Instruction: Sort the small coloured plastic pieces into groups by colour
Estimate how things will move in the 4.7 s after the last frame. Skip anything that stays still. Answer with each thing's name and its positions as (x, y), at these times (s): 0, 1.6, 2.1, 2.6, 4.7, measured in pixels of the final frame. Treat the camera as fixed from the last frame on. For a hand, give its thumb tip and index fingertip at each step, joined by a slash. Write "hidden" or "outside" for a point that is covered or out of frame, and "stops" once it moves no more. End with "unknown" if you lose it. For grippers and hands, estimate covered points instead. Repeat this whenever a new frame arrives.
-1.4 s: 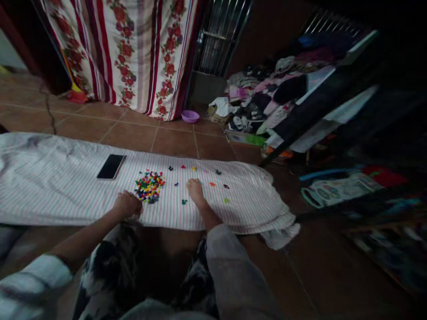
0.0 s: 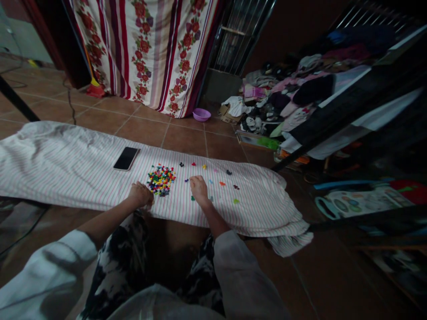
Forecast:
small light blue plastic piece: hidden (192, 180) (213, 181) (211, 181) hidden
right hand: (192, 182)/(188, 180) (195, 183)/(191, 180) (217, 184)/(213, 180) (215, 183)/(210, 179) (174, 180)/(172, 179)

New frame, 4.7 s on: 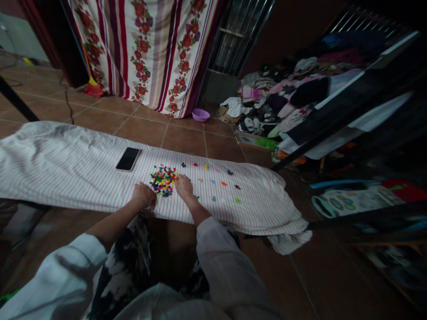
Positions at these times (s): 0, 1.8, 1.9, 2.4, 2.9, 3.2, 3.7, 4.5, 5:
small orange plastic piece: (175, 179) (224, 185) (224, 184) (224, 185) hidden hidden hidden hidden hidden
right hand: (177, 181)/(175, 179) (225, 187)/(224, 186) (225, 187)/(224, 187) (228, 187)/(224, 186) (201, 181)/(197, 179) (183, 182)/(178, 181) (168, 178)/(165, 178) (168, 179)/(166, 177) (188, 187)/(185, 185)

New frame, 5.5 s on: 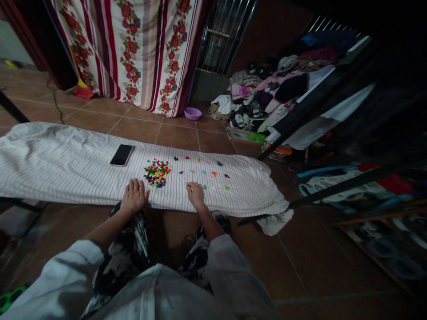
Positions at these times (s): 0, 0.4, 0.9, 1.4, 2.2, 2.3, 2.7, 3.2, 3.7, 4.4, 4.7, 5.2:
small dark green plastic piece: hidden hidden hidden hidden (146, 169) (148, 171) (173, 181) (185, 186) (185, 187) hidden hidden hidden
left hand: (147, 192)/(140, 181) (148, 191)/(141, 181) (143, 180)/(142, 179) (145, 170)/(146, 168) (144, 168)/(143, 168) (146, 170)/(145, 169) (172, 183)/(172, 183) (184, 187)/(185, 187) (183, 188)/(186, 185) (166, 185)/(169, 185) (153, 182)/(154, 180) (159, 177)/(159, 171)

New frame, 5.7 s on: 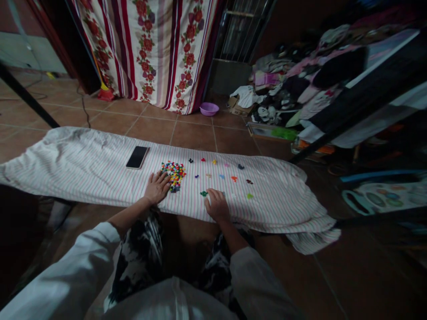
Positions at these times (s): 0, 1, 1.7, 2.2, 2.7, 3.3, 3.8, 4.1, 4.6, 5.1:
left hand: (169, 185)/(171, 178) (154, 172)/(155, 170) (154, 166)/(158, 165) (158, 176)/(162, 174) (171, 189)/(167, 173) (168, 183)/(165, 170) (164, 180)/(164, 169) (164, 182)/(167, 172) (165, 181)/(165, 169) (164, 181)/(164, 169)
right hand: (207, 199)/(206, 191) (207, 199)/(206, 191) (207, 199)/(206, 191) (207, 199)/(206, 191) (192, 187)/(189, 178) (171, 167)/(173, 162) (166, 179)/(166, 172) (165, 187)/(167, 174) (167, 174)/(168, 166) (167, 180)/(168, 171)

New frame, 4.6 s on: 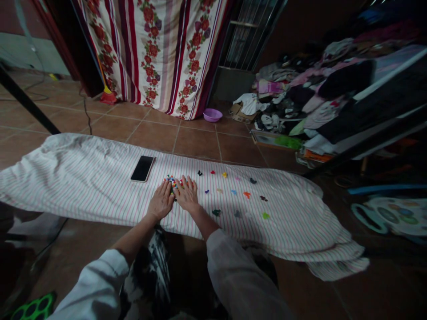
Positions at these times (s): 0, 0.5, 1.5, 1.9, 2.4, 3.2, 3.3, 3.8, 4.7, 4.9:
left hand: (172, 197)/(172, 183) (171, 196)/(172, 183) (179, 191)/(181, 183) (172, 205)/(175, 193) (174, 193)/(174, 181) (185, 200)/(188, 190) (181, 203)/(185, 193) (174, 201)/(178, 189) (174, 207)/(177, 194) (176, 206)/(180, 194)
right hand: (174, 188)/(175, 179) (175, 195)/(175, 184) (180, 194)/(181, 184) (179, 195)/(180, 185) (178, 196)/(180, 185) (185, 193)/(187, 181) (184, 193)/(186, 182) (179, 197)/(179, 186) (179, 206)/(180, 194) (180, 205)/(181, 193)

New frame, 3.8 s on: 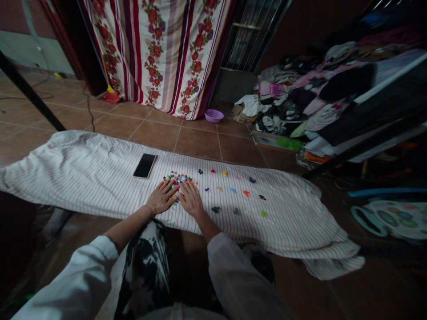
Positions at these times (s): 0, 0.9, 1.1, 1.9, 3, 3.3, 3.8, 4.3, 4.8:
left hand: (175, 198)/(179, 186) (175, 203)/(178, 191) (177, 203)/(181, 191) (174, 190)/(176, 180) (177, 188)/(181, 180) (169, 195)/(172, 188) (169, 199)/(168, 188) (162, 197)/(162, 188) (164, 197)/(162, 187)
right hand: (179, 194)/(180, 183) (180, 203)/(181, 191) (180, 202)/(182, 191) (185, 202)/(190, 191) (186, 202)/(190, 192) (188, 201)/(190, 191) (201, 205)/(198, 195) (199, 207)/(194, 201) (198, 205)/(194, 197)

